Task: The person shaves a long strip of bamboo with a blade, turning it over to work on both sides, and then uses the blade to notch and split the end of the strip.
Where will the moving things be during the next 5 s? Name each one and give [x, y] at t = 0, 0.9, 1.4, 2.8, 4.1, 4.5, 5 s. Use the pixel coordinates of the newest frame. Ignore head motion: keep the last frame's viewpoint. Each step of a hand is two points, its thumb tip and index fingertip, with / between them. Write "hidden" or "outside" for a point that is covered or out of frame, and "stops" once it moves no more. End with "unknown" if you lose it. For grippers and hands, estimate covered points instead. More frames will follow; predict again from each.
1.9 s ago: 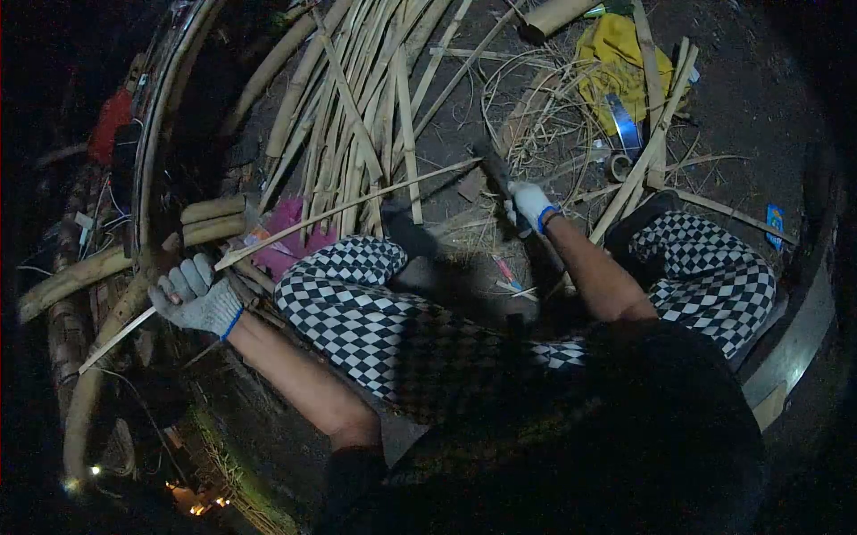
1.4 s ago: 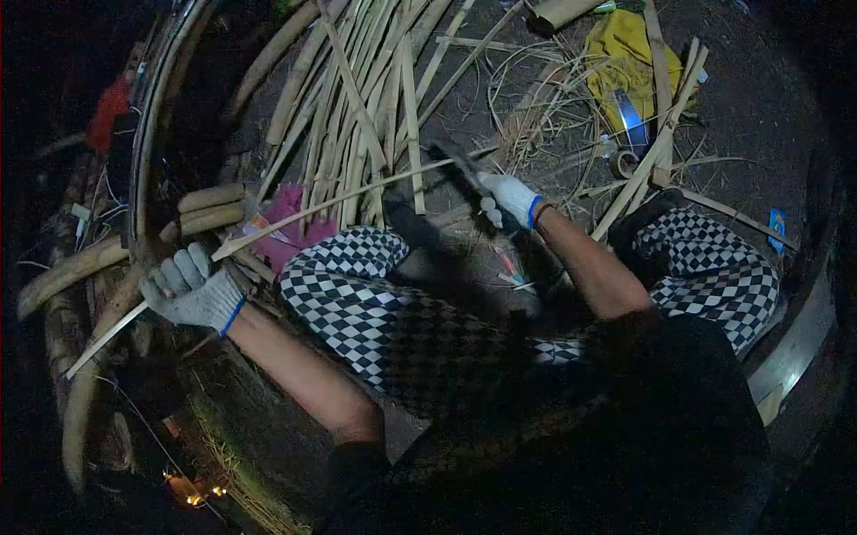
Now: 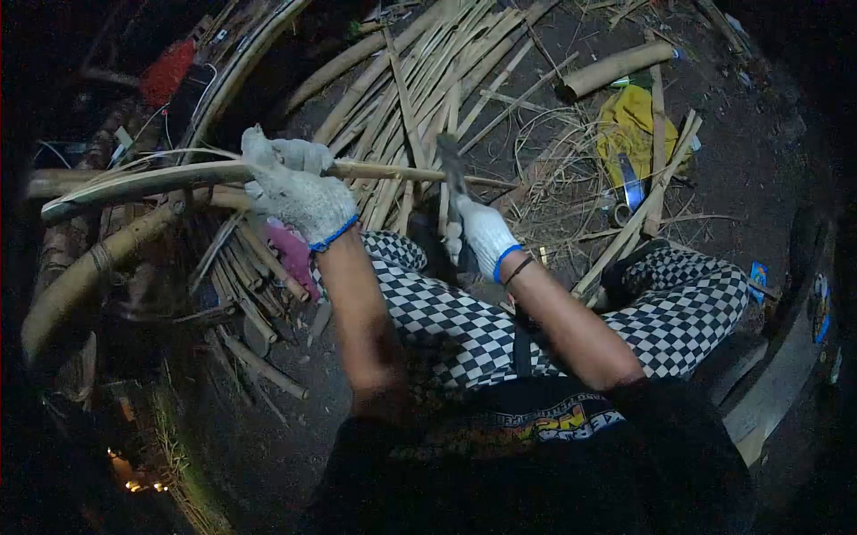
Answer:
long bamboo strip: [337, 169] [371, 181] [382, 185] [390, 190] [389, 193] [376, 202] [372, 208]
long knife: [453, 169] [431, 178] [422, 175] [403, 150] [396, 151] [420, 168] [396, 143]
left hand: [245, 131]/[274, 169] [268, 175]/[284, 200] [273, 210]/[293, 217] [276, 179]/[307, 205] [280, 178]/[310, 210] [268, 197]/[299, 224] [274, 198]/[299, 231]
right hand: [458, 195]/[451, 212] [461, 223]/[461, 213] [454, 226]/[461, 220] [452, 220]/[459, 217] [443, 215]/[450, 206] [457, 214]/[461, 213] [455, 217]/[461, 209]

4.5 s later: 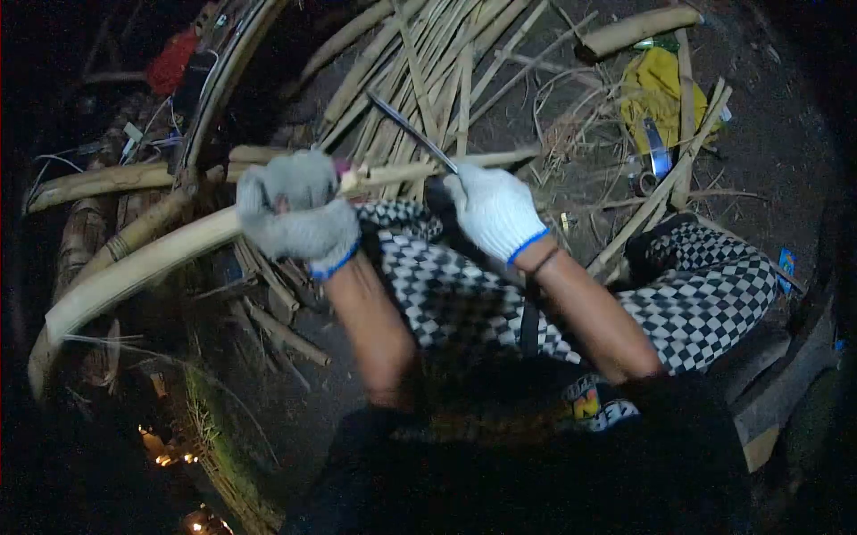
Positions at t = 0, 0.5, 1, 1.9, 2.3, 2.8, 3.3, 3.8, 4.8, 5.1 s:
long bamboo strip: [354, 178] [351, 185] [355, 182] [360, 164] [347, 163] [342, 173] [335, 173] [337, 175] [334, 189] [329, 188]
long knife: [415, 135] [380, 113] [414, 150] [443, 129] [410, 122] [415, 143] [376, 126] [388, 137] [412, 148] [416, 147]
left hand: [242, 187]/[276, 208] [249, 186]/[278, 214] [253, 183]/[283, 210] [154, 189]/[218, 210] [153, 182]/[211, 208] [157, 187]/[212, 213] [163, 187]/[210, 207] [164, 200]/[212, 220] [168, 212]/[212, 237] [165, 208]/[212, 235]
right hand: [457, 183]/[462, 181] [447, 188]/[456, 178] [457, 185]/[467, 179] [477, 189]/[487, 185] [463, 181]/[470, 173] [454, 189]/[464, 186] [439, 192]/[449, 181] [444, 190]/[453, 186] [452, 190]/[464, 188] [467, 195]/[473, 185]

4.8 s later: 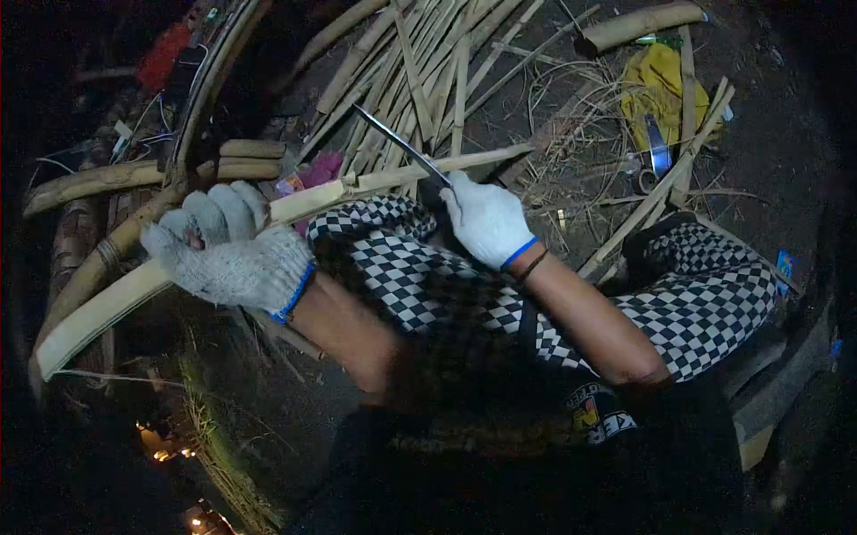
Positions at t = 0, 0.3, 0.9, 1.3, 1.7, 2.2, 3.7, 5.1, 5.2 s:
long bamboo strip: [319, 197] [314, 196] [312, 195] [312, 192] [317, 190] [310, 193] [311, 179] stops
long knife: [404, 146] [409, 145] [415, 147] [408, 162] [375, 159] [410, 158] [399, 144] [436, 141] [376, 152]
left hand: [147, 230]/[193, 254] [143, 225]/[193, 251] [149, 228]/[192, 252] [143, 226]/[189, 247] [146, 216]/[192, 242] [152, 226]/[194, 249] [146, 200]/[188, 226] [149, 206]/[186, 234] [155, 195]/[191, 226]
right hand: [446, 191]/[459, 188] [462, 196]/[468, 185] [455, 194]/[458, 185] [446, 196]/[454, 193] [454, 195]/[461, 189] [446, 198]/[455, 190] [447, 193]/[462, 185] [466, 176]/[476, 171] [450, 194]/[453, 187]

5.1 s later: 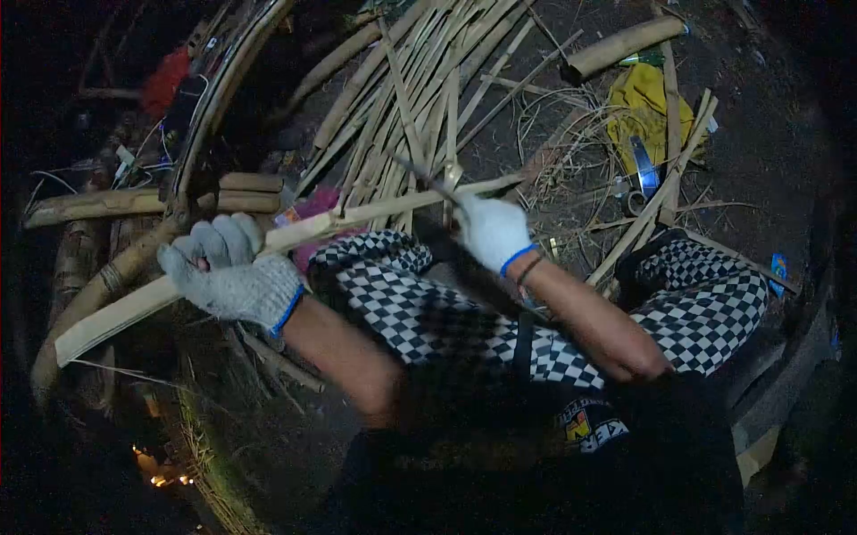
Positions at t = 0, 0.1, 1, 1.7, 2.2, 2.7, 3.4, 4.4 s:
long bamboo strip: [311, 227] [313, 225] [315, 211] [324, 191] [319, 205] [318, 200] [313, 214] [303, 221]
long knife: [427, 181] [372, 194] [398, 181] [433, 172] [446, 176] [470, 185] [467, 190] [460, 183]
left hand: [161, 243]/[197, 272] [167, 233]/[201, 264] [160, 209]/[197, 244] [156, 183]/[196, 214] [157, 206]/[195, 238] [153, 202]/[189, 233] [148, 221]/[179, 256] [159, 226]/[180, 251]
right hand: [457, 214]/[466, 208] [442, 232]/[444, 225] [450, 224]/[456, 215] [472, 213]/[481, 211] [472, 211]/[476, 207] [490, 214]/[495, 211] [496, 216]/[499, 210] [477, 217]/[477, 216]

